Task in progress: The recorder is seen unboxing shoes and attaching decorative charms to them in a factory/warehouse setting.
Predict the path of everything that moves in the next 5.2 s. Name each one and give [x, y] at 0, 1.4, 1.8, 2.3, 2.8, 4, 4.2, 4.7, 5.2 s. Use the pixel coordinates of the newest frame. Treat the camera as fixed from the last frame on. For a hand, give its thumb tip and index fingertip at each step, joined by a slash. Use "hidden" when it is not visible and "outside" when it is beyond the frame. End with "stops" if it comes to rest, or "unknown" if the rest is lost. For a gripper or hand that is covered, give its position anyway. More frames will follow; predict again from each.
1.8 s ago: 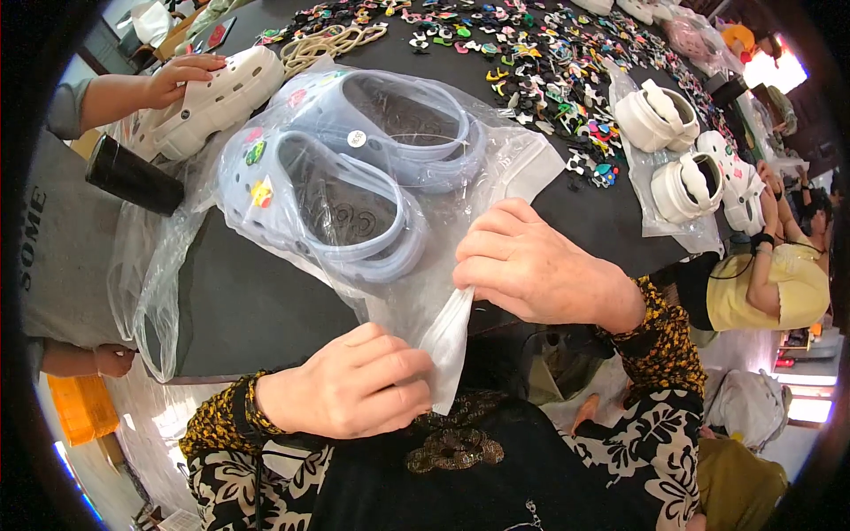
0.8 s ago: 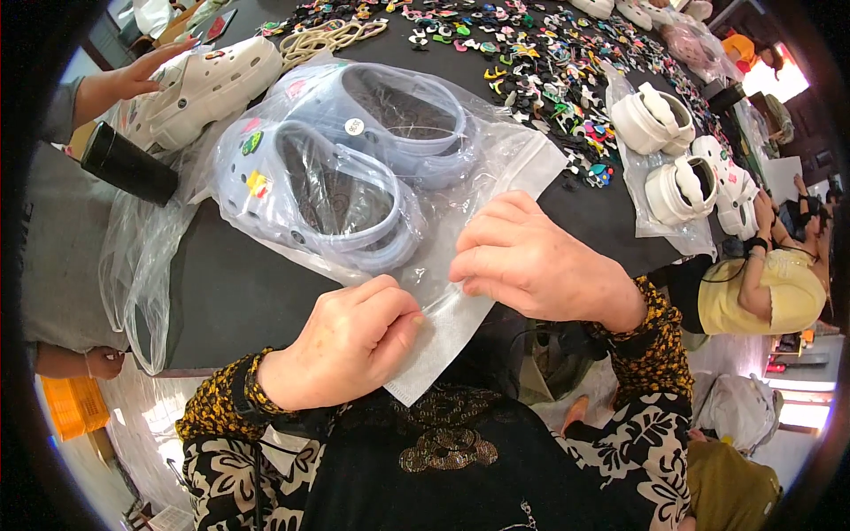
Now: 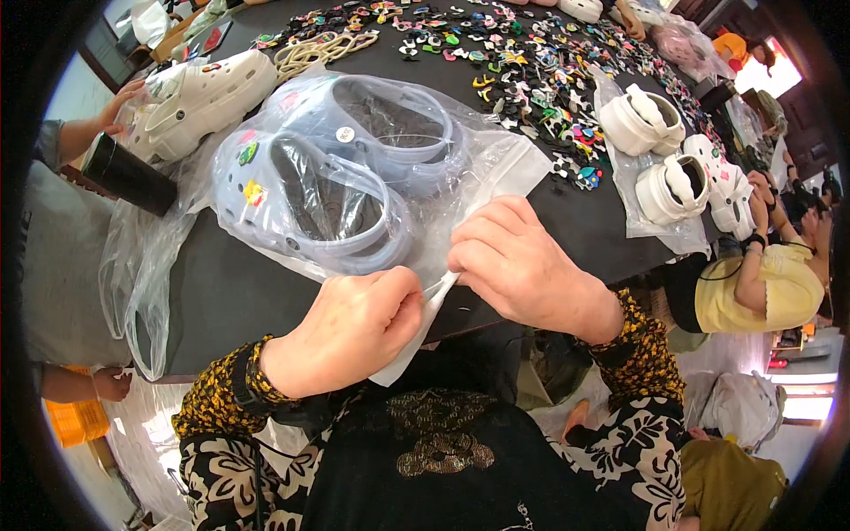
clear plastic shoe bag: [372, 202] [371, 191] [371, 191] [367, 192] [354, 191] [345, 188] [352, 184] [373, 191] [410, 155]
light blue clog with star and pink charms: [308, 202] [308, 202] [308, 202] [308, 202] [308, 202] [308, 202] [310, 206] [345, 224] [373, 233]
light blue clog with pineapple charm: [364, 130] [364, 130] [364, 130] [364, 130] [364, 130] [364, 130] [365, 131] [381, 143] [386, 91]
left hand: [410, 301]/[408, 300] [411, 305]/[406, 297] [402, 312]/[402, 306] [359, 313]/[362, 305] [378, 286]/[375, 277] [225, 150]/[220, 143] [238, 155]/[231, 145] [247, 179]/[242, 167] [244, 113]/[275, 109]
right hand: [467, 275]/[462, 264] [476, 270]/[473, 258] [509, 189]/[516, 183] [539, 159]/[546, 153] [466, 288]/[451, 255] [372, 206]/[379, 130] [366, 186]/[373, 130] [364, 168]/[346, 141] [445, 179]/[426, 159]

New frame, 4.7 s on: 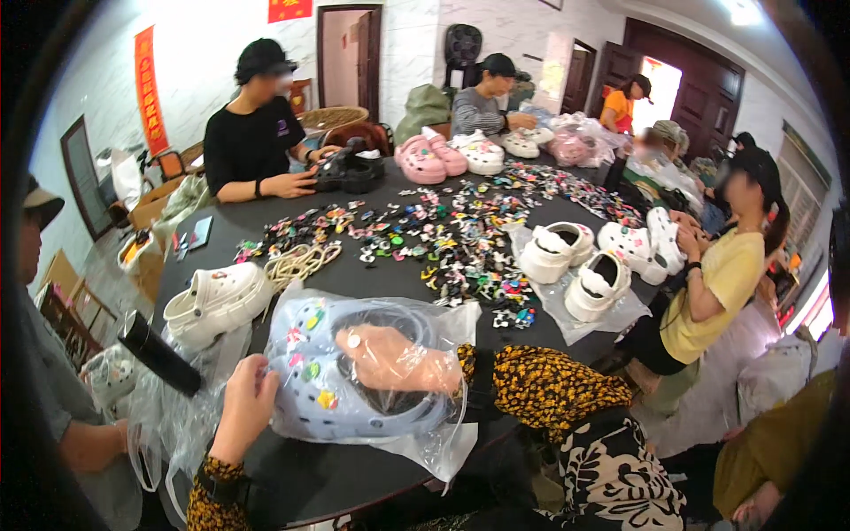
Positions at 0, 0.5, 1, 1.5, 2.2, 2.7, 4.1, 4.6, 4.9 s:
clear plastic shoe bag: [369, 376] [392, 347] [373, 349] [330, 360] [312, 349] [340, 354] [322, 338] stops
light blue clog with star and pink charms: [356, 402] [385, 402] [413, 402] [454, 402] [503, 355] [501, 337] [346, 356] stops
light blue clog with pineapple charm: [365, 339] [367, 306] [415, 315] [446, 331] [507, 296] [515, 269] [408, 326] stops
left hand: [272, 374]/[265, 364] [266, 324]/[285, 321] [239, 302]/[249, 301] [204, 295]/[212, 297] [185, 276]/[180, 264] [375, 442]/[381, 400] [362, 468]/[343, 355] [450, 376]/[434, 303] [472, 360]/[461, 303]
right hand: [360, 361]/[344, 343] [420, 359]/[407, 350] [454, 370]/[436, 357] [493, 368]/[478, 357] [539, 332]/[531, 321] [546, 307]/[534, 289] [508, 403]/[498, 388] [582, 363]/[572, 353] [607, 357]/[597, 352]

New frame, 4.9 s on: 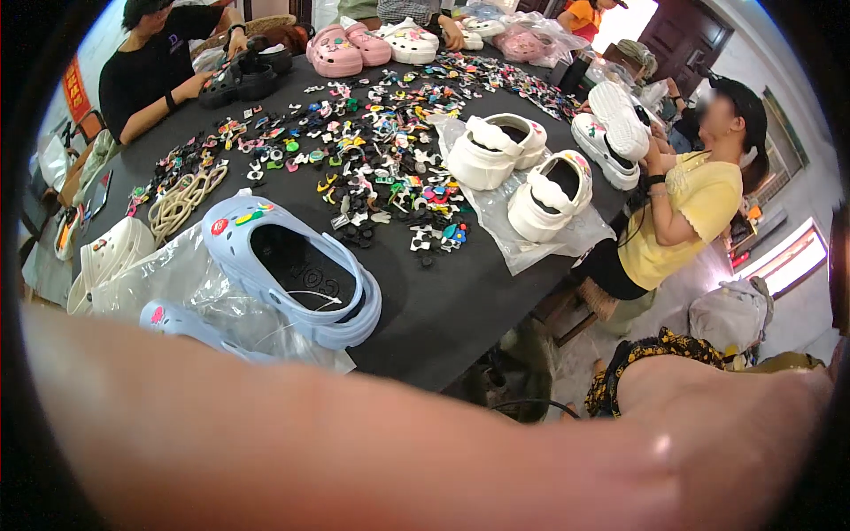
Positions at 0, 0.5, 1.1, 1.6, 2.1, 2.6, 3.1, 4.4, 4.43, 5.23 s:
light blue clog with star and pink charms: [199, 332] [199, 332] [199, 332] [224, 373] [189, 342] [194, 337] [178, 289] [177, 320] stops
light blue clog with pineapple charm: [290, 269] [290, 269] [290, 269] [291, 278] [250, 323] [257, 320] [241, 345] [244, 333] [243, 334] [236, 333]
dark bear shoe charm: hidden hidden hidden hidden hidden hidden hidden [419, 214] [407, 211] [273, 275]
left hand: [276, 447]/[271, 283] [209, 448]/[196, 326] [174, 408]/[127, 351] [186, 352]/[177, 320] [168, 309]/[175, 282] [215, 323]/[201, 293] [182, 342]/[189, 311] [248, 373]/[239, 363] [250, 373]/[240, 363] [256, 376]/[244, 370]
right hand: [599, 393]/[579, 378] [603, 443]/[570, 431] [352, 248]/[336, 216] [322, 243]/[303, 216] [300, 372]/[274, 315] [308, 346]/[284, 301] [378, 244]/[359, 228] [425, 206]/[413, 198] [414, 203]/[400, 194] [283, 266]/[268, 256]

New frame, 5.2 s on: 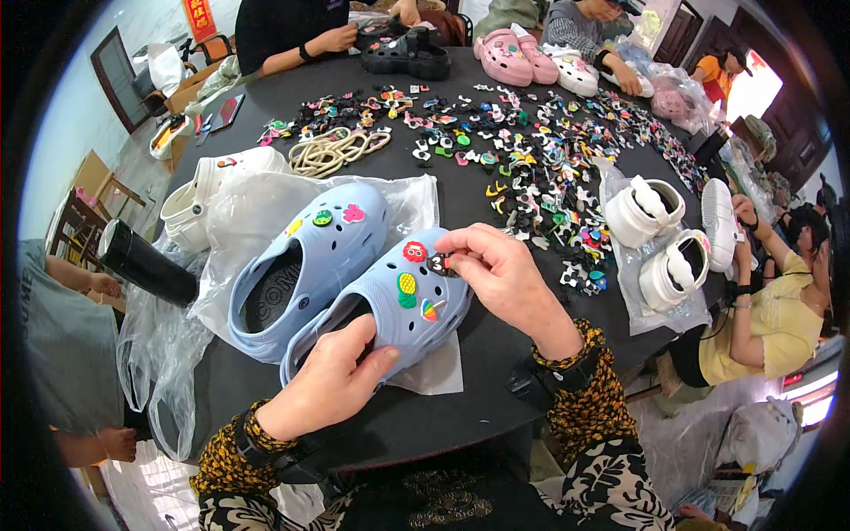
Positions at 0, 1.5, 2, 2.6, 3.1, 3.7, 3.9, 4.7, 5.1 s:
left hand: [392, 355]/[379, 344] [394, 353]/[378, 346] [392, 352]/[376, 345] [393, 352]/[378, 344] [392, 352]/[376, 348] [402, 289]/[419, 282] [405, 294]/[419, 279] [415, 311]/[430, 298] [415, 314]/[426, 309]
right hand: [453, 259]/[440, 245] [452, 273]/[448, 264] [442, 276]/[438, 266] [444, 275]/[443, 266] [444, 280]/[442, 264] [447, 271]/[442, 261] [445, 273]/[440, 264] [461, 293]/[438, 277] [466, 292]/[438, 278]

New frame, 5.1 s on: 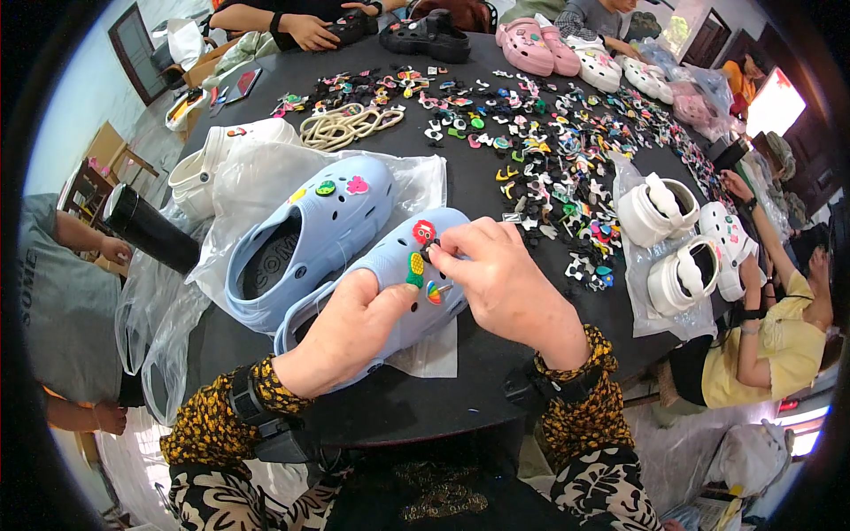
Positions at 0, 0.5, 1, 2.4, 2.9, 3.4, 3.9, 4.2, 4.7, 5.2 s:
light blue clog with star and pink charms: [308, 242] [308, 242] [308, 242] [328, 232] [333, 220] stops
light blue clog with pineapple charm: [380, 293] [390, 294] [391, 301] [393, 308] stops
dark bear shoe charm: [429, 251] [451, 262] stops
blue shoe charm: hidden hidden hidden [608, 280] [608, 280] [608, 280] [605, 274] [610, 273] [622, 259] [609, 251]
left hand: [410, 291]/[422, 288] [408, 290]/[424, 270] [429, 313]/[438, 289] [340, 267]/[329, 258] [327, 263]/[331, 247] [330, 260]/[328, 246] [332, 258]/[326, 249] stops
right hand: [465, 274]/[437, 257] [479, 227]/[459, 218] [445, 255]/[445, 220] [451, 232]/[444, 223] [440, 228]/[434, 216] [602, 227]/[599, 223] [602, 280]/[605, 266] [607, 279]/[614, 265] [620, 263]/[623, 252] [609, 256]/[613, 241]

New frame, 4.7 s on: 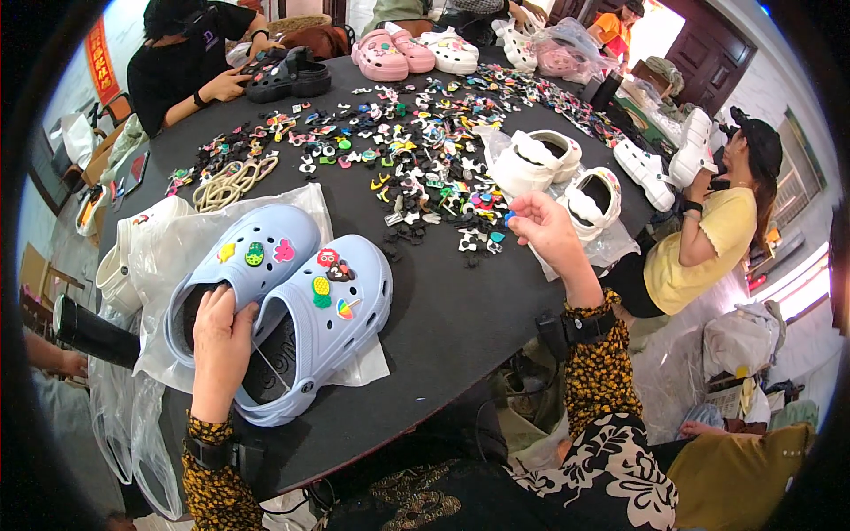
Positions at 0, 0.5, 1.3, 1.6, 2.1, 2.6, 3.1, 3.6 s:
blue shoe charm: [510, 218] [494, 215] [469, 250] [469, 250] [469, 250] hidden hidden hidden
small black shoe charm: hidden hidden hidden [498, 202] [463, 195] [277, 213] [264, 224] [261, 213]
left hand: [249, 308]/[239, 302] [249, 308]/[238, 305] [251, 309]/[241, 306] [251, 310]/[240, 310] [254, 311]/[243, 310] [260, 313]/[253, 303] [265, 312]/[255, 303] [222, 266]/[234, 249]
right hand: [509, 222]/[510, 211] [495, 219]/[494, 205] [504, 200]/[499, 189] [504, 204]/[501, 197] [469, 195]/[463, 191] [291, 211]/[289, 204] [274, 225]/[275, 218] [273, 210]/[276, 205]

